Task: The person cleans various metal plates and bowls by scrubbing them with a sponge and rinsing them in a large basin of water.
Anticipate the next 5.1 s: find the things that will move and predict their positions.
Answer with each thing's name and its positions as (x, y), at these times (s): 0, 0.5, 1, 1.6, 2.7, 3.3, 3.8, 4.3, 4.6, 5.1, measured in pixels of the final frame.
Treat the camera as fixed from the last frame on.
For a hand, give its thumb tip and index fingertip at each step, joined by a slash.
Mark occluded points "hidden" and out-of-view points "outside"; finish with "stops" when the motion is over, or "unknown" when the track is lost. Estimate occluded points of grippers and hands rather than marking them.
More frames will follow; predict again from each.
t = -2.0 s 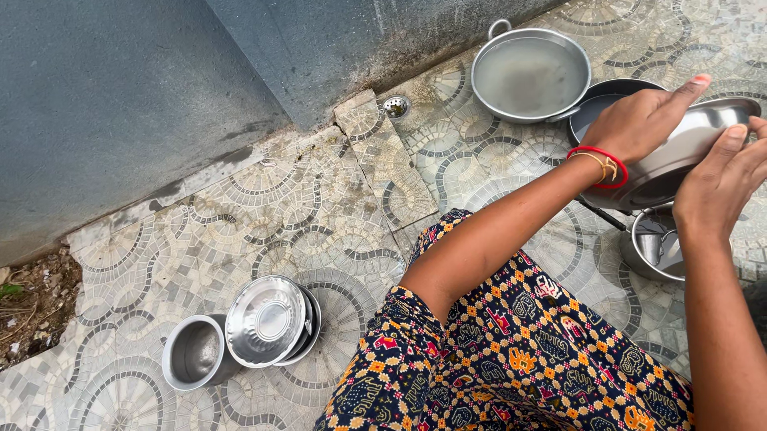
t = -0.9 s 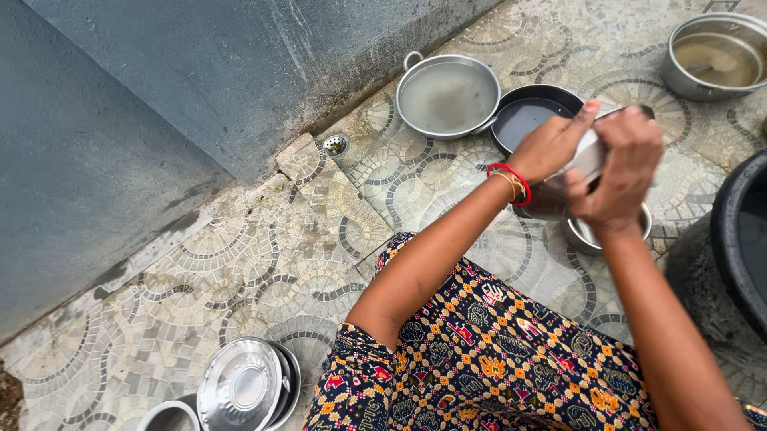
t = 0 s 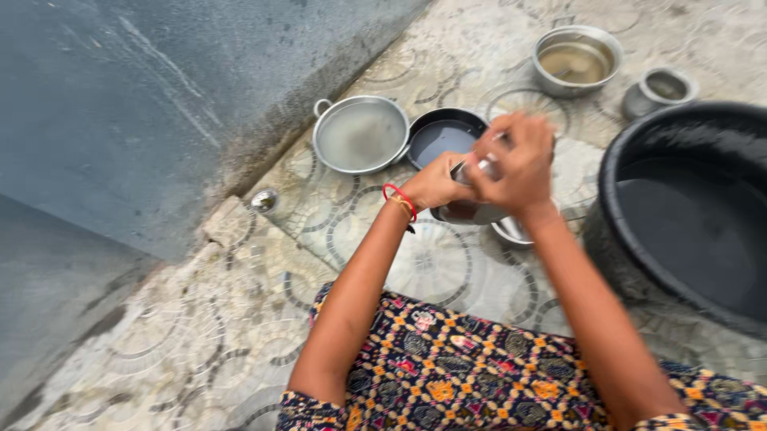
wide fluted steel bowl: (479, 189) (473, 186) (457, 151) (456, 146) (487, 157) (493, 161) (536, 169) (463, 141) (497, 116) (499, 117)
left hand: (486, 203)/(486, 187) (470, 147)/(454, 176) (409, 126)/(432, 148) (417, 131)/(435, 153) (450, 137)/(427, 124) (452, 135)/(459, 129) (482, 136)/(485, 130) (413, 111)/(422, 118) (516, 169)/(525, 127) (459, 152)/(434, 133)
right hand: (485, 162)/(496, 157) (495, 159)/(497, 141) (440, 178)/(444, 153) (440, 182)/(438, 154) (550, 125)/(531, 142) (499, 183)/(492, 143) (478, 207)/(484, 159) (515, 183)/(518, 176) (553, 106)/(526, 131) (563, 106)/(530, 133)

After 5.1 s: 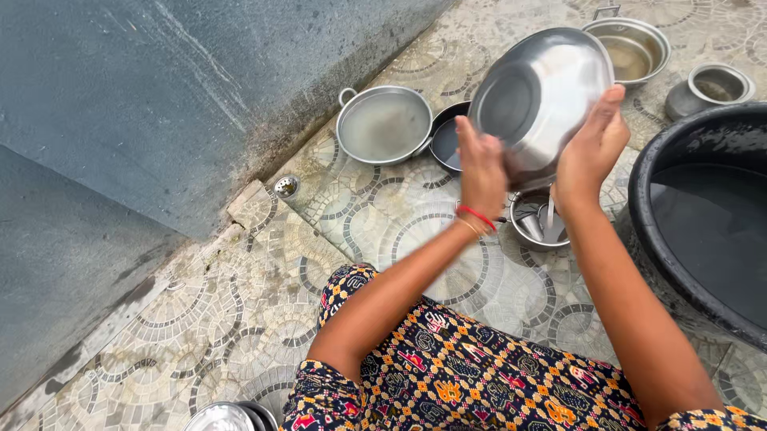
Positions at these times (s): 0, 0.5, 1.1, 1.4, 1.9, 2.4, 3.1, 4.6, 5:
wide fluted steel bowl: (539, 105) (508, 149) (532, 131) (532, 113) (546, 102) (562, 91) (521, 130) (764, 247) (711, 232)
left hand: (494, 142)/(468, 121) (487, 103)/(487, 79) (528, 154)/(526, 92) (470, 96)/(459, 80) (524, 168)/(466, 73) (494, 110)/(487, 57) (498, 108)/(474, 99) (623, 204)/(620, 198) (559, 209)/(565, 206)
right hand: (610, 94)/(572, 122) (580, 99)/(539, 124) (608, 78)/(555, 98) (633, 71)/(584, 80) (644, 81)/(599, 78) (648, 84)/(611, 75) (572, 106)/(557, 108) outside (743, 270)/(761, 264)

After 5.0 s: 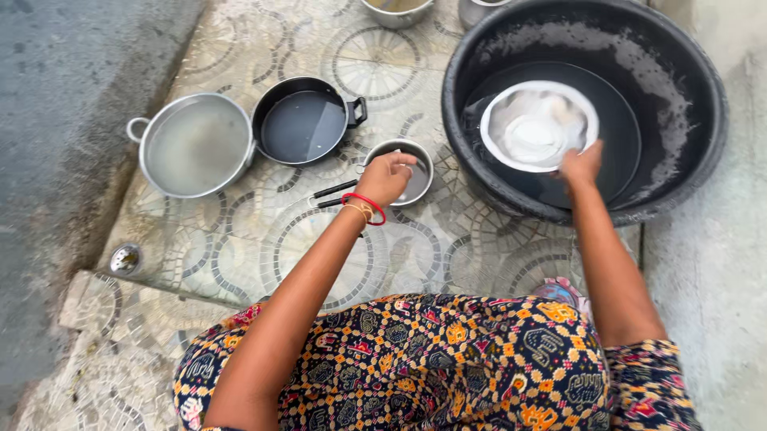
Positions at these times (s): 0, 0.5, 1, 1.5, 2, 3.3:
wide fluted steel bowl: (539, 126) (457, 98) (374, 150) (393, 138) (406, 145) (370, 153)
left hand: (410, 168)/(415, 161) (432, 145)/(411, 118) (328, 134)/(302, 109) (344, 134)/(362, 135) (356, 143)/(349, 123) (366, 159)/(340, 116)
right hand: (572, 149)/(581, 137) (506, 112)/(506, 97) (422, 146)/(423, 127) (406, 147)/(401, 101) (400, 167)/(391, 137) (396, 134)/(382, 128)

